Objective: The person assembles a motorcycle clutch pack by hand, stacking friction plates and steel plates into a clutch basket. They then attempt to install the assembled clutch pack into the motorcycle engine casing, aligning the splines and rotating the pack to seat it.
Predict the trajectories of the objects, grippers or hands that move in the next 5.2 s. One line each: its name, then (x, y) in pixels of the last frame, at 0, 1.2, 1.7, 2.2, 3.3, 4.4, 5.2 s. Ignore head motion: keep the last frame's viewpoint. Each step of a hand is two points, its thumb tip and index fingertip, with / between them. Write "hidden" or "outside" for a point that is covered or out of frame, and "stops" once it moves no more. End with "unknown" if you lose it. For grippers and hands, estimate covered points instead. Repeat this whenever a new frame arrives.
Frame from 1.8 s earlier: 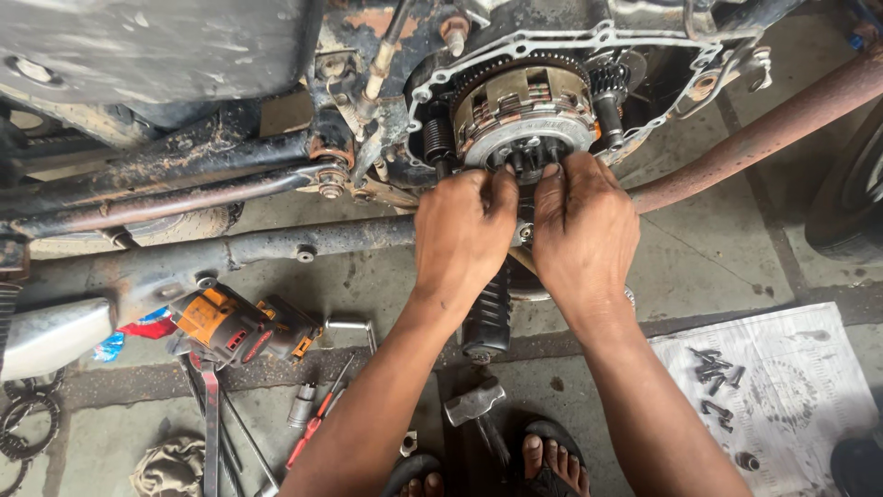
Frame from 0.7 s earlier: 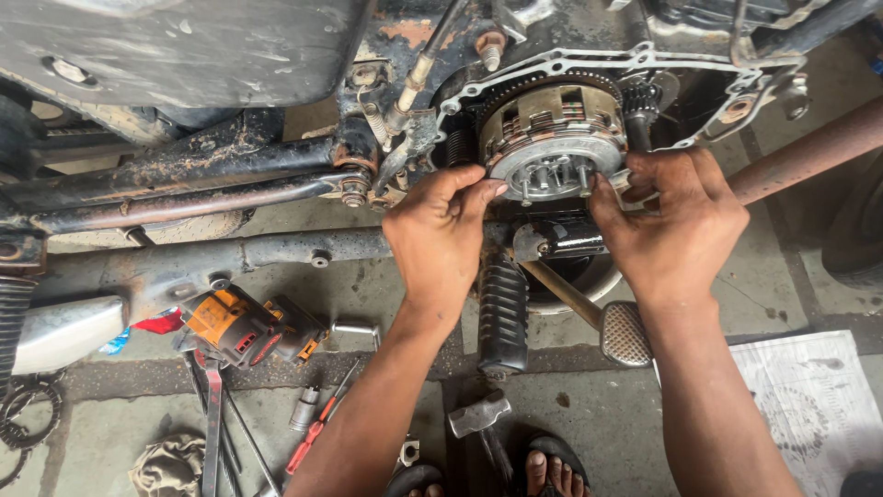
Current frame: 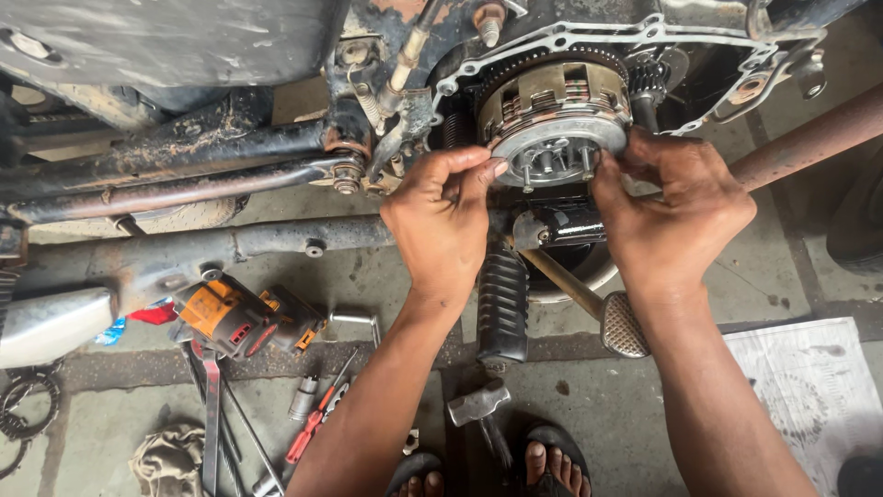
left hand: (489, 160)/(483, 151) (502, 154)/(492, 151) (496, 159)/(489, 145) (505, 160)/(491, 141) (516, 152)/(499, 124) (520, 180)/(518, 151) (528, 186)/(519, 181)
right hand: (611, 158)/(636, 150) (618, 164)/(632, 159) (611, 158)/(634, 145) (606, 158)/(635, 146) (609, 161)/(637, 153) (569, 171)/(592, 188) (577, 165)/(593, 192)

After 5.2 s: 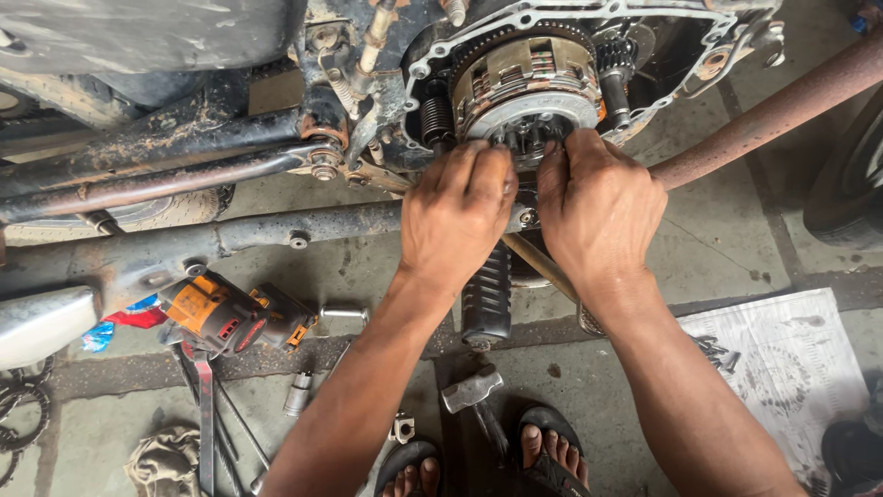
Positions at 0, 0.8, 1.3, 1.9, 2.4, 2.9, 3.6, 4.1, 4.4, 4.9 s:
left hand: (507, 168)/(497, 163) (509, 169)/(502, 159) (500, 164)/(495, 157) (511, 152)/(481, 172) (515, 156)/(500, 182) (518, 157)/(502, 184) (519, 153)/(500, 181) (509, 146)/(495, 173) (518, 146)/(502, 178) (516, 152)/(516, 184)
right hand: (553, 144)/(570, 171) (556, 141)/(573, 169) (553, 143)/(572, 166) (557, 135)/(553, 168) (554, 127)/(549, 162) (560, 128)/(555, 164) (569, 133)/(563, 168) (565, 150)/(551, 176) (563, 142)/(552, 175) (563, 133)/(554, 168)

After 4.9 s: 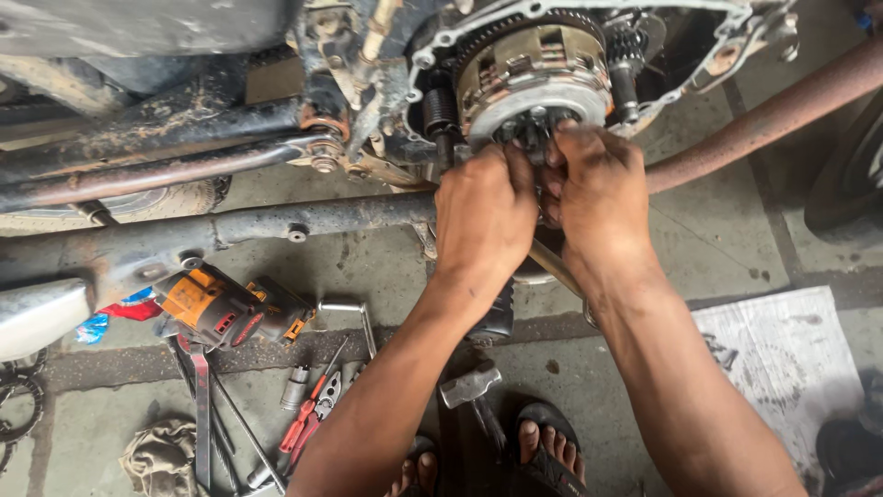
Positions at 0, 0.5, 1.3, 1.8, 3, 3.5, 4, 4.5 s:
round clutch pack with silver hub and stacked plates: (535, 108) (534, 106) (537, 108) (535, 106) (552, 107) (565, 112) (545, 110) (537, 108)
left hand: (520, 145)/(519, 178) (519, 147)/(524, 179) (525, 133)/(512, 164) (520, 129)/(512, 162) (483, 104)/(510, 50) (500, 87)/(531, 22) (505, 125)/(488, 56) (489, 138)/(462, 107)
right hand: (569, 127)/(559, 162) (563, 123)/(553, 160) (566, 145)/(557, 165) (563, 144)/(560, 175) (521, 138)/(516, 146) (525, 148)/(520, 148) (554, 163)/(591, 143) (579, 121)/(614, 100)

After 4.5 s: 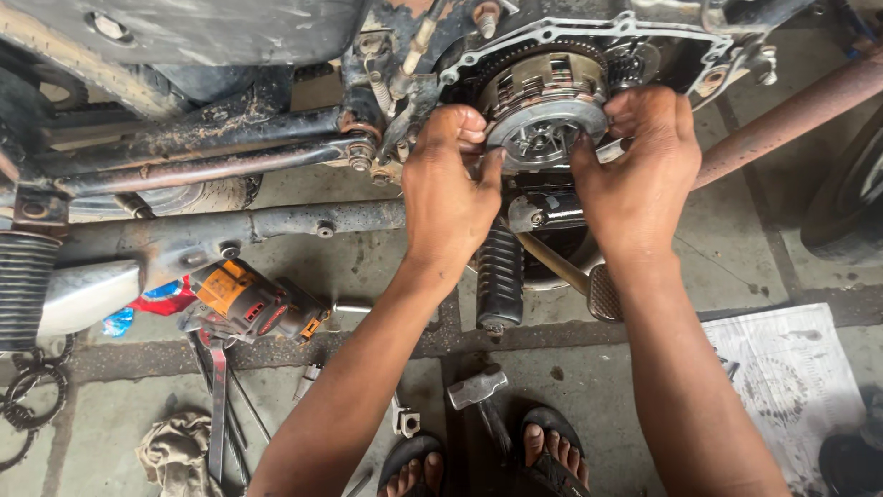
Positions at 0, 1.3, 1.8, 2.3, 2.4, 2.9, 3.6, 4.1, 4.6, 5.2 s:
round clutch pack with silver hub and stacked plates: (546, 124) (547, 125) (541, 120) (542, 104) (541, 103) (538, 106) (535, 109) (538, 142) (638, 261) (544, 397)
left hand: (502, 150)/(479, 122) (506, 138)/(483, 106) (556, 139)/(522, 163) (541, 122)/(549, 126) (534, 119)/(549, 126) (523, 118)/(548, 130) (523, 124)/(530, 148) (531, 155)/(534, 178) (451, 342)/(503, 355) (483, 338)/(578, 327)
right hand: (583, 137)/(615, 118) (585, 138)/(616, 131) (559, 181)/(563, 185) (574, 133)/(558, 154) (567, 128)/(552, 146) (569, 133)/(553, 142) (558, 142)/(541, 150) (559, 171)/(545, 183) (689, 296)/(669, 323) (578, 402)/(589, 400)

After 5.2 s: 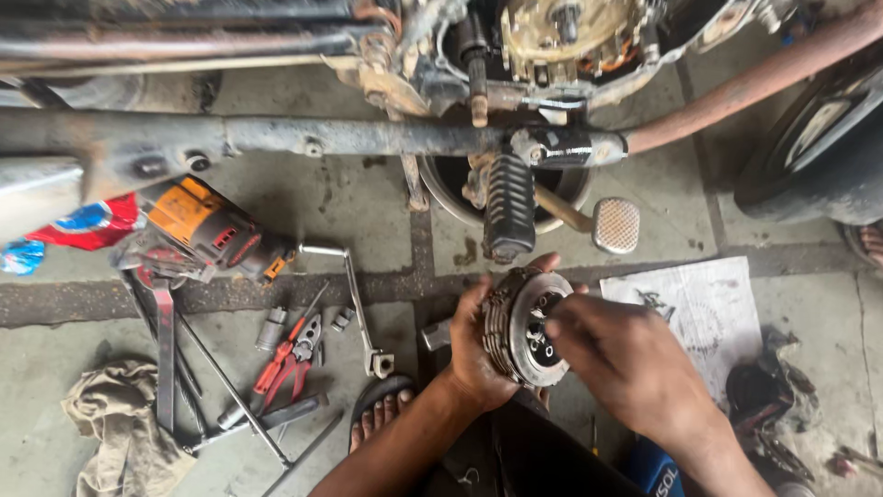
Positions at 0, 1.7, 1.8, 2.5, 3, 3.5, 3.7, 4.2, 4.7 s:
round clutch pack with silver hub and stacked plates: (530, 329) (531, 326) (540, 329) (558, 364) (579, 424) (577, 429) (583, 435) (592, 429) (594, 438)
left hand: (472, 273)/(560, 265) (460, 282)/(550, 270) (461, 285)/(555, 275) (504, 308)/(536, 335) (541, 427)/(551, 381) (536, 441)/(531, 401) (538, 456)/(534, 413) (532, 480)/(540, 398) (541, 437)/(545, 408)

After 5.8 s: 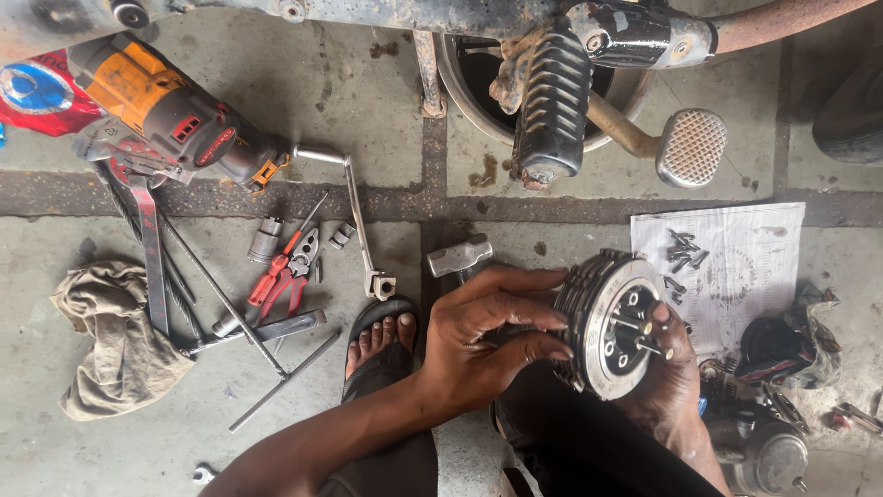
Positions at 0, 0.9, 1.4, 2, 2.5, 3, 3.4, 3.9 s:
round clutch pack with silver hub and stacked plates: (610, 324) (592, 320) (600, 311) (597, 314) (591, 314) (593, 315) (596, 317) (576, 305)
left hand: (565, 351)/(560, 324) (566, 299)/(559, 272) outside outside outside outside outside (558, 334)/(556, 290)
right hand: (662, 314)/(615, 295) (643, 312)/(618, 286) (653, 304)/(622, 275) (645, 308)/(619, 276) (641, 310)/(623, 278) (643, 310)/(623, 281) (646, 309)/(628, 279) (598, 295)/(588, 277)

